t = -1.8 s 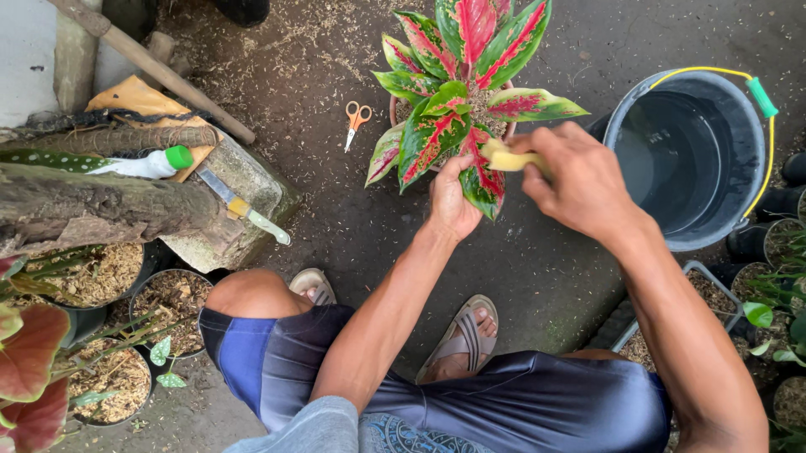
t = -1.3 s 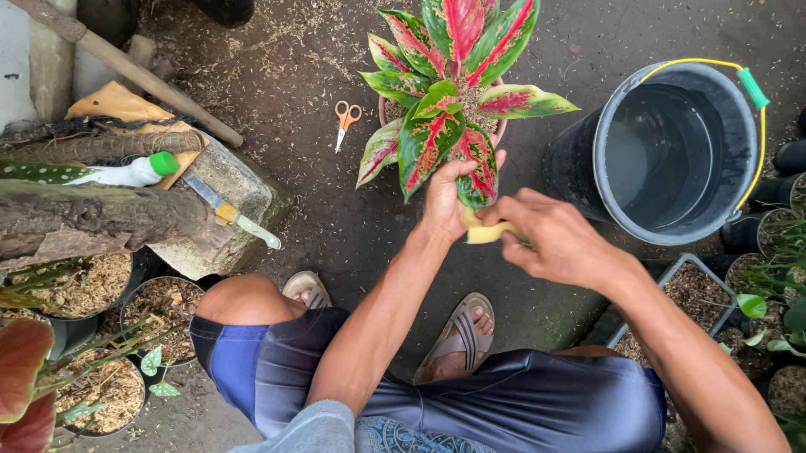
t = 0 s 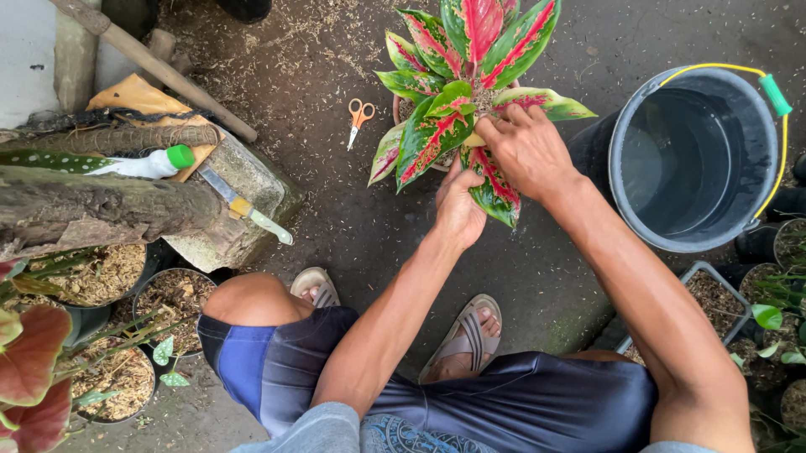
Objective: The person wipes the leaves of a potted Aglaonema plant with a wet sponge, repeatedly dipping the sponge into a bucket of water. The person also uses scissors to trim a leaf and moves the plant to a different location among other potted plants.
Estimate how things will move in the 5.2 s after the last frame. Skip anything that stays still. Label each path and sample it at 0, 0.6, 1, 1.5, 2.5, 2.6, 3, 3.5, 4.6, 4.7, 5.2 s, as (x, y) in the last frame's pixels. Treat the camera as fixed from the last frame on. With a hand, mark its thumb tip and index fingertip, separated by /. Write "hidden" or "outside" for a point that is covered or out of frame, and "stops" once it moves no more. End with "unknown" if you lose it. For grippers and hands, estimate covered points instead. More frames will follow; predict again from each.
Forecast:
yellow sponge: (475, 137) (511, 237) (537, 217) (562, 210) (634, 188) (633, 192) (543, 243) (521, 269) (555, 161) (530, 136) (474, 124)
left hand: (480, 177)/(472, 140) (432, 169)/(466, 149) (483, 201)/(483, 195) (557, 160)/(511, 105) (521, 235)/(529, 216) (489, 223)/(492, 209) (444, 168)/(438, 159) (430, 151)/(431, 138) (443, 145)/(449, 138) (458, 142)/(469, 135) (478, 165)/(477, 129)
right hand: (499, 152)/(488, 130) (540, 246)/(522, 222) (548, 220)/(538, 200) (521, 145)/(507, 125) (645, 202)/(654, 167) (642, 203)/(648, 170) (553, 246)/(547, 221) (529, 271)/(520, 250) (564, 176)/(561, 140) (541, 156)/(540, 121) (497, 143)/(482, 122)

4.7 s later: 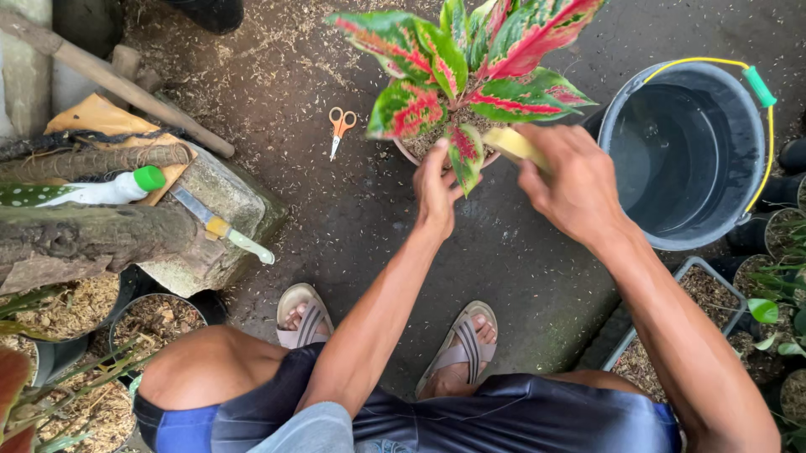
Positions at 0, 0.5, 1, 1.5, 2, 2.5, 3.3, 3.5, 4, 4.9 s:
yellow sponge: (514, 146) (457, 131) (463, 131) (450, 160) (475, 192) (531, 176) (476, 177) (528, 180) (508, 136) (466, 95)
left hand: (442, 150)/(453, 142) (464, 172)/(462, 134) (463, 173)/(463, 133) (413, 148)/(458, 133) (395, 141)/(457, 125) (421, 139)/(427, 124) (483, 147)/(470, 106) (495, 131)/(498, 91) (500, 60)/(494, 18) (456, 50)/(456, 27)
right hand: (527, 166)/(524, 130) (482, 150)/(466, 130) (486, 151)/(468, 127) (474, 171)/(461, 155) (493, 202)/(477, 181) (541, 176)/(548, 160) (490, 184)/(484, 161) (534, 188)/(540, 163) (516, 144)/(526, 122) (473, 97)/(487, 76)

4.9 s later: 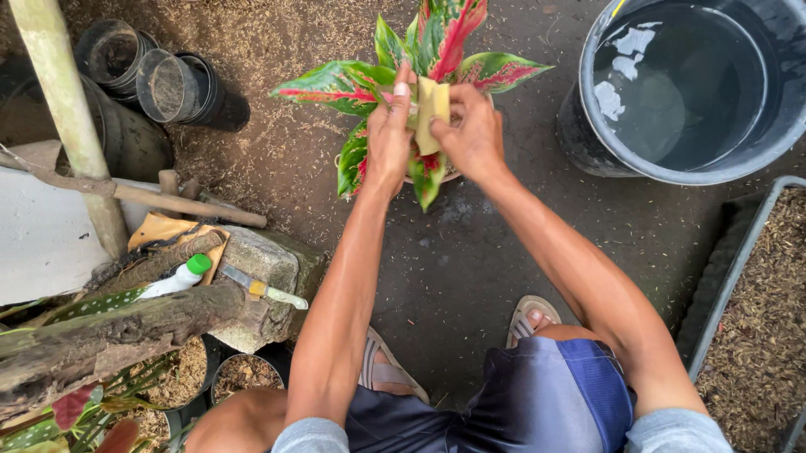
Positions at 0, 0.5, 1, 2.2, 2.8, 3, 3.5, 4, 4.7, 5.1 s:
yellow sponge: (431, 115) (448, 92) (536, 80) (474, 124) (471, 135) (486, 158) (544, 178) (613, 182) (584, 235) (582, 233)
potted red and green Aglaonema plant: (418, 123) (418, 123) (418, 123) (418, 123) (418, 123) (418, 123) (418, 123) (418, 123) (447, 118) (457, 118)
left hand: (400, 84)/(403, 60) (428, 66)/(442, 60) (386, 139)/(397, 119) (497, 135)/(479, 109) (455, 145)/(474, 113) (434, 148)/(473, 109) (452, 148)/(483, 116) (487, 168)/(465, 178) (441, 172)/(443, 159) (429, 166)/(426, 149)
right hand: (436, 114)/(444, 90) (448, 90)/(444, 71) (569, 52)/(579, 34) (504, 129)/(482, 116) (501, 135)/(480, 125) (518, 161)/(490, 150) (570, 185)/(547, 157) (633, 189)/(622, 157) (595, 237)/(586, 213) (598, 236)/(585, 209)

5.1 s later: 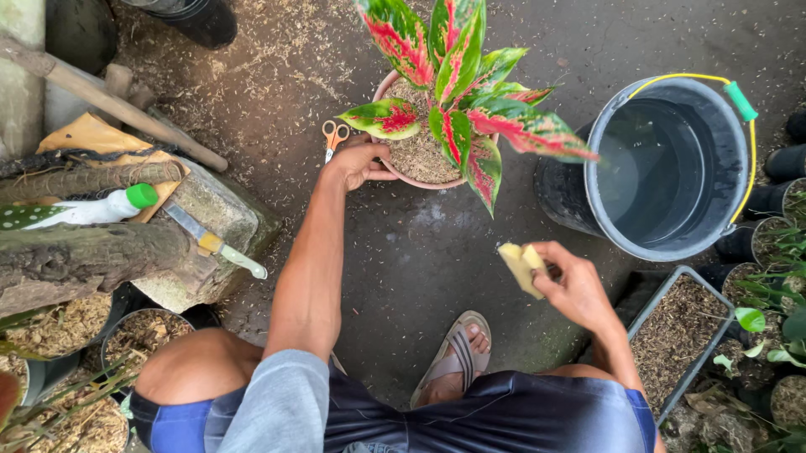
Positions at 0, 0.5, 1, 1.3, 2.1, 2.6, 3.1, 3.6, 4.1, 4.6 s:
yellow sponge: (523, 267) (498, 164) (472, 157) (459, 154) (455, 156) (470, 139) (458, 170) (487, 172) (461, 193) (522, 230)
left hand: (390, 157)/(391, 138) (435, 177)/(452, 167) (464, 182)/(456, 147) (460, 183)/(454, 150) (455, 185)/(449, 153) (451, 186)/(445, 147) (409, 161)/(449, 141) (454, 171)/(452, 143) (416, 160)/(452, 144) (457, 178)/(438, 144)
right hand: (536, 273)/(531, 246) (521, 180)/(509, 154) (475, 166)/(463, 150) (488, 155)/(463, 137) (482, 150)/(462, 136) (489, 147)/(470, 126) (489, 181)/(466, 167) (513, 182)/(496, 165) (490, 209)/(471, 193) (541, 230)/(520, 215)

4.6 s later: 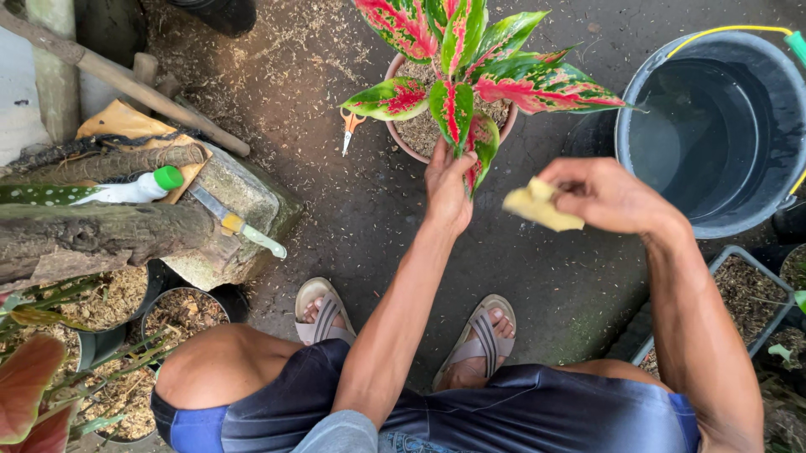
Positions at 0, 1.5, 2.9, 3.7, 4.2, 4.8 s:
yellow sponge: (542, 206) (490, 125) (518, 121) (503, 48) (536, 65) (581, 89)
left hand: (473, 155)/(454, 120) (491, 101)/(482, 89) (488, 68)/(492, 43) (495, 55)/(485, 64) (543, 66)/(517, 49) (537, 92)/(543, 76)
right hand: (562, 206)/(540, 191) (482, 140)/(483, 116) (528, 124)/(533, 103) (499, 60)/(503, 48) (515, 58)/(515, 43) (596, 97)/(605, 71)

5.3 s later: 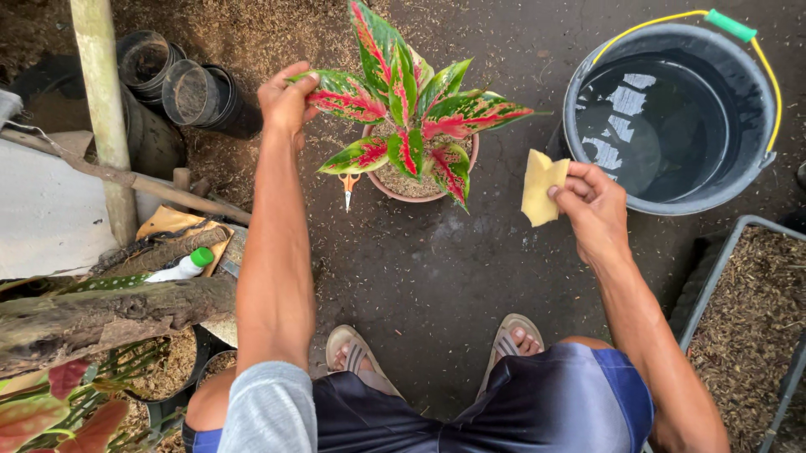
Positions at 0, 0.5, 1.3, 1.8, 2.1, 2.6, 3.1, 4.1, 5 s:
yellow sponge: (543, 187) (534, 190) (440, 133) (449, 85) (460, 78) (539, 93) (559, 241) (667, 223) (658, 153)
left hand: (317, 75)/(308, 64) (340, 49)/(328, 6) (399, 87)/(412, 91) (449, 111)/(423, 79) (464, 98)/(437, 73) (440, 141)/(435, 91) (484, 231)/(481, 224) (416, 194)/(409, 187) (385, 207)/(387, 202)
right hand: (553, 189)/(556, 169) (544, 190)/(545, 170) (445, 131)/(447, 110) (448, 98)/(446, 83) (462, 93)/(460, 81) (573, 92)/(569, 61) (575, 239)/(570, 217) (681, 226)/(700, 205) (574, 172)/(576, 164)

